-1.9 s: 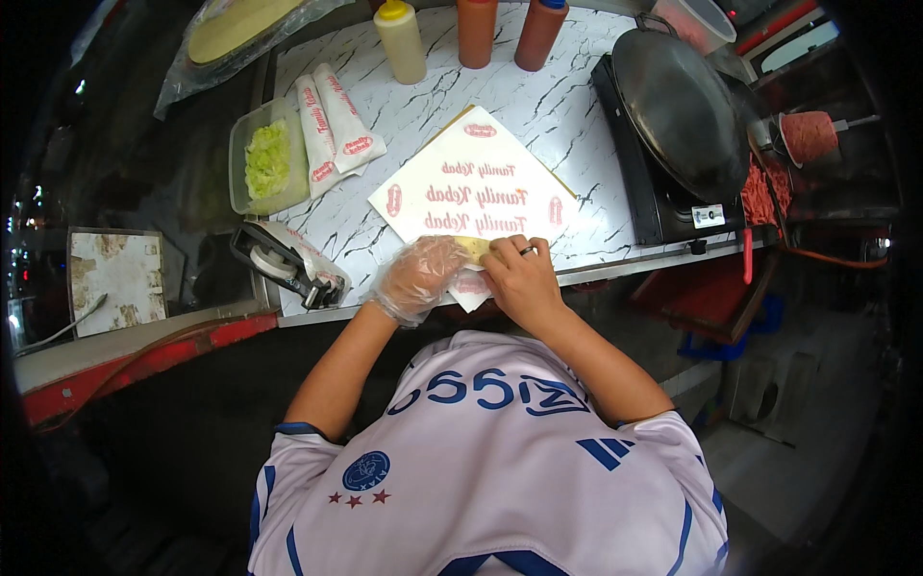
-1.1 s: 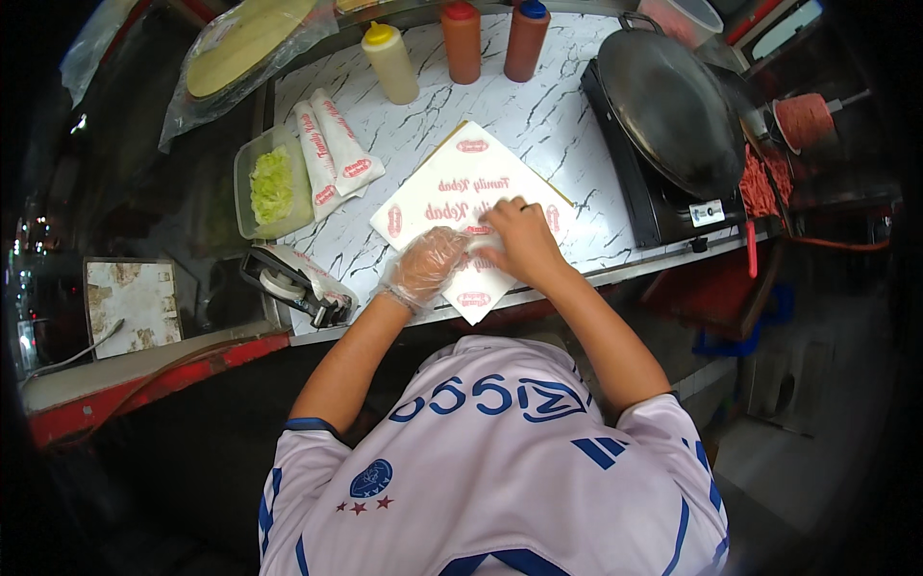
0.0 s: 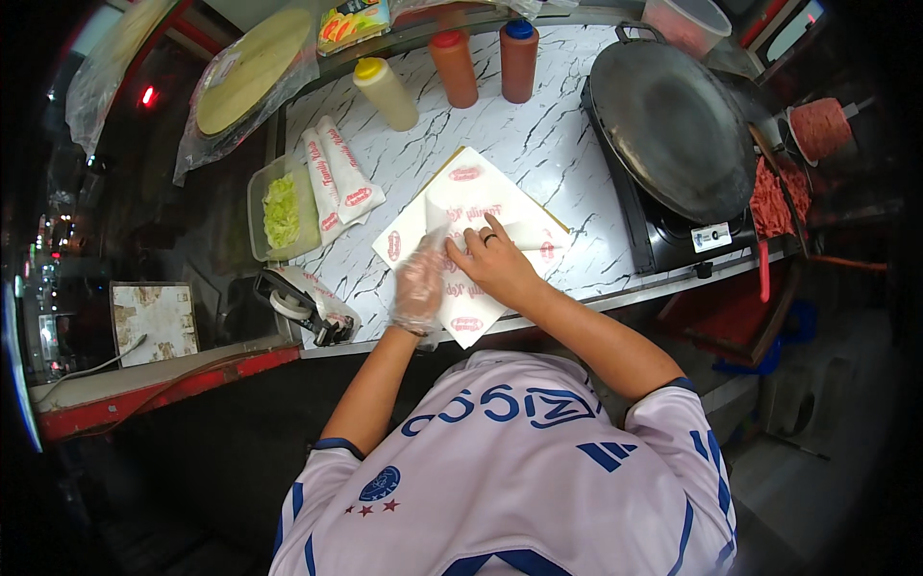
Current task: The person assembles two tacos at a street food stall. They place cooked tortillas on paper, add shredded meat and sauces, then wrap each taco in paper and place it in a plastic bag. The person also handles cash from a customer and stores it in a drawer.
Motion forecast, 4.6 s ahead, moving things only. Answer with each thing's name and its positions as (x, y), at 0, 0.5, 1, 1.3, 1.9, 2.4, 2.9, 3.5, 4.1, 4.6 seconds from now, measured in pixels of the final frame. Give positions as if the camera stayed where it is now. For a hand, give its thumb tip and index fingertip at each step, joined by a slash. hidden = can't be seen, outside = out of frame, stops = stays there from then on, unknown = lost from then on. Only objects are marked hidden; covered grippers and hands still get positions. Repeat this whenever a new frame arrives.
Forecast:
paper-wrapped kebab roll: (487, 238) (487, 209) (475, 192) (468, 179) (457, 256) (298, 327) (301, 300) (418, 278) (500, 281) (491, 270)
left hand: (433, 256)/(429, 247) (439, 216)/(437, 203) (428, 206)/(416, 197) (449, 205)/(445, 181) (482, 303)/(483, 296) (325, 358)/(329, 342) (329, 336)/(333, 328) (392, 293)/(433, 321) (485, 275)/(492, 248) (462, 295)/(464, 313)
right hand: (474, 260)/(454, 242) (475, 233)/(469, 219) (470, 201)/(459, 183) (482, 225)/(471, 204) (476, 288)/(486, 260) (345, 323)/(349, 313) (376, 317)/(386, 312) (433, 301)/(444, 288) (501, 269)/(492, 246) (511, 292)/(521, 308)

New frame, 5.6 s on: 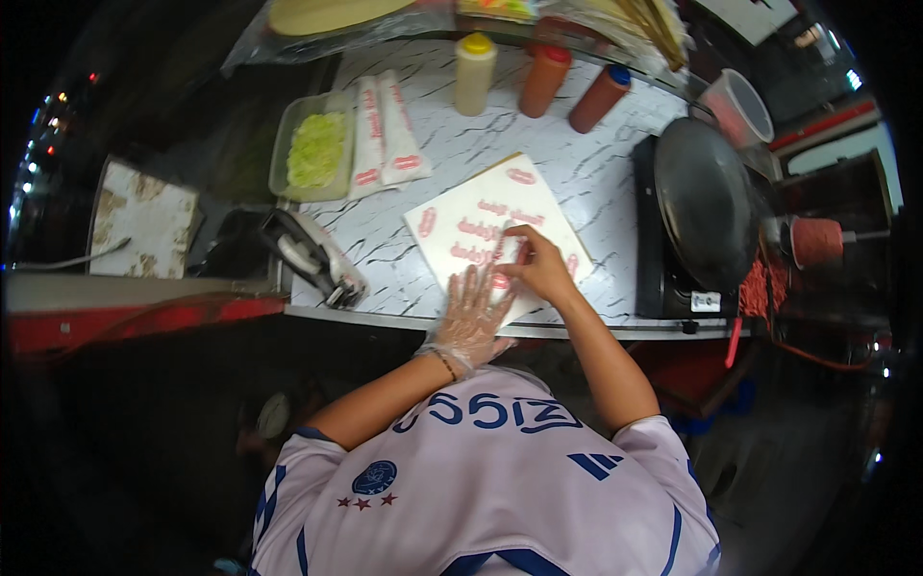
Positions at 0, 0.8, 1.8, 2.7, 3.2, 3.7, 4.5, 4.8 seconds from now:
paper-wrapped kebab roll: (506, 264) (504, 264) (502, 259) (372, 96) stops
left hand: (513, 341)/(514, 283) (509, 337)/(514, 286) (509, 328)/(507, 277) (500, 213)/(481, 161) (475, 265)/(504, 254) (401, 250)/(491, 239) (399, 226)/(500, 211) (349, 237)/(460, 207)
right hand: (503, 262)/(510, 230) (364, 304)/(366, 302) (519, 232)/(529, 228) (565, 301)/(567, 290) (536, 224)/(529, 228) (532, 231)/(530, 223) (544, 260)/(535, 259) (512, 276)/(506, 273)

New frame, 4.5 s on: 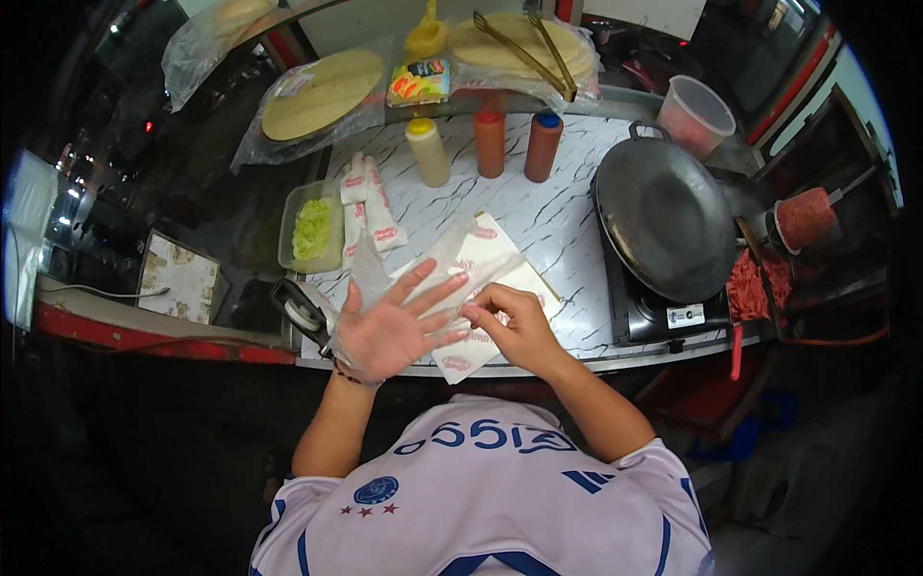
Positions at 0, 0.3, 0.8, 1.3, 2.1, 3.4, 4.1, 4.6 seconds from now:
colorful cheese slice packet: (418, 82) (418, 82) (418, 82) (406, 126) (316, 108) stops
clear plastic bag: hidden hidden hidden hidden hidden (389, 304) (377, 334) (338, 304)
left hand: (347, 280)/(435, 263) (314, 290)/(399, 264) (257, 319)/(288, 277) (258, 124)/(289, 113) (347, 340)/(346, 309) (349, 307)/(349, 310) (343, 331)/(340, 331) (311, 318)/(295, 303)
right hand: (485, 299)/(481, 300) (462, 318)/(460, 316) (402, 216)/(399, 200) (415, 144)/(394, 124) (68, 211)/(46, 219) (437, 364)/(422, 338) (415, 327)/(420, 341) (373, 223)/(391, 184)

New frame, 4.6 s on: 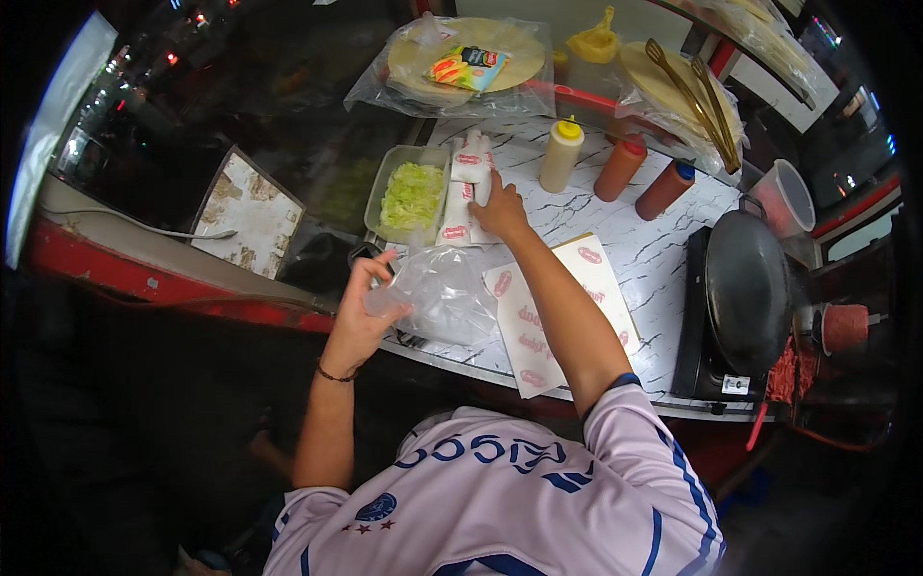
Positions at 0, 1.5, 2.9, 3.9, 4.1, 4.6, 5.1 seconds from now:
paper-wrapped kebab roll: (469, 158) (488, 163) (507, 266) (504, 250) (505, 250) hidden hidden
paper-wrapped kebab roll: (485, 202) (529, 269) (514, 285) (520, 263) (521, 262) hidden hidden
paper-wrapped kebab roll: (457, 209) (457, 209) (470, 195) (488, 265) (491, 264) hidden hidden
clear plastic bag: (440, 292) (516, 262) (508, 277) (503, 255) (504, 256) (538, 263) (547, 282)
left hand: (403, 300)/(388, 279) (529, 328)/(522, 325) (522, 332)/(519, 326) (507, 320)/(491, 296) (533, 328)/(500, 292) (502, 295)/(517, 251) (525, 317)/(538, 250)
right hand: (471, 207)/(498, 172) (480, 169)/(496, 145) (452, 196)/(479, 154) (540, 268)/(553, 252) (538, 254)/(546, 249) (552, 239)/(558, 233) (546, 263)/(526, 224)

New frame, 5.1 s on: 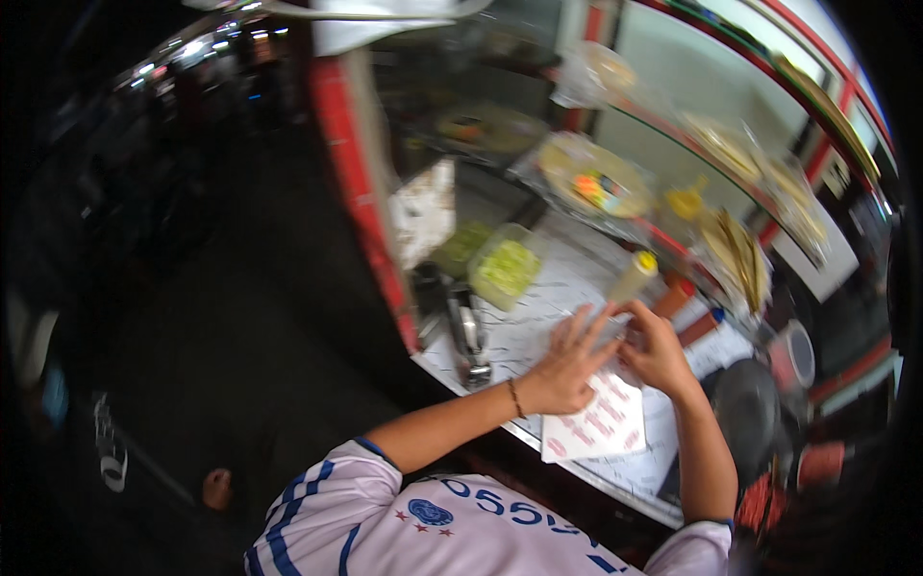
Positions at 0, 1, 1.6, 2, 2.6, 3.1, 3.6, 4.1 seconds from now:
clear plastic bag: (613, 360) (445, 518) (362, 532) (385, 541) (438, 548) (521, 463) stops
blue banknote: hidden (192, 534) (329, 568) outside (560, 552) (628, 518) (584, 572) outside
left hand: (586, 384)/(616, 334) (396, 494)/(418, 476) (326, 507)/(329, 513) (307, 500)/(321, 489) (314, 516)/(320, 491) (486, 525)/(481, 525) (582, 563)/(599, 556) (595, 552)/(598, 545)
right hand: (620, 343)/(617, 311) (453, 516)/(437, 516) (321, 515)/(329, 518) (321, 544)/(330, 544) outside/(337, 575) (619, 515)/(616, 512) (581, 570)/(579, 565) outside

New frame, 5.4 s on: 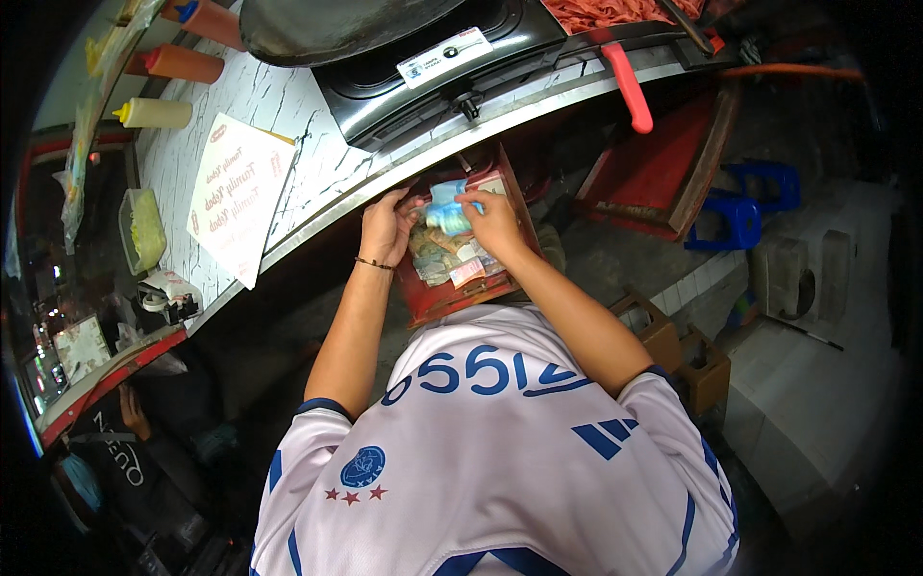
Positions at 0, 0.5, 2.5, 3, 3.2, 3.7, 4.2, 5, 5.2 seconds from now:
blue banknote: (450, 213) (443, 188) (418, 240) stops
purple banknote: hidden hidden (311, 300) (342, 289) (371, 283) (374, 281) (336, 291) (334, 286) (333, 284)
yellow banknote: hidden hidden (450, 241) (480, 248) (433, 286) (362, 291) (365, 303) (363, 296) (364, 294)
left hand: (401, 190)/(405, 186) (406, 189)/(410, 183) (288, 280)/(300, 269) (338, 280)/(335, 286) (364, 274)/(372, 275) (352, 282)/(356, 258) (355, 292)/(360, 267) (352, 285)/(357, 260) (349, 280)/(356, 261)
right hand: (464, 201)/(458, 191) (444, 181)/(449, 171) (478, 256)/(474, 246) (484, 235)/(478, 226) (431, 270)/(426, 271) (446, 218)/(447, 206) (440, 178)/(427, 157) (441, 190)/(426, 161) (442, 189)/(439, 168)

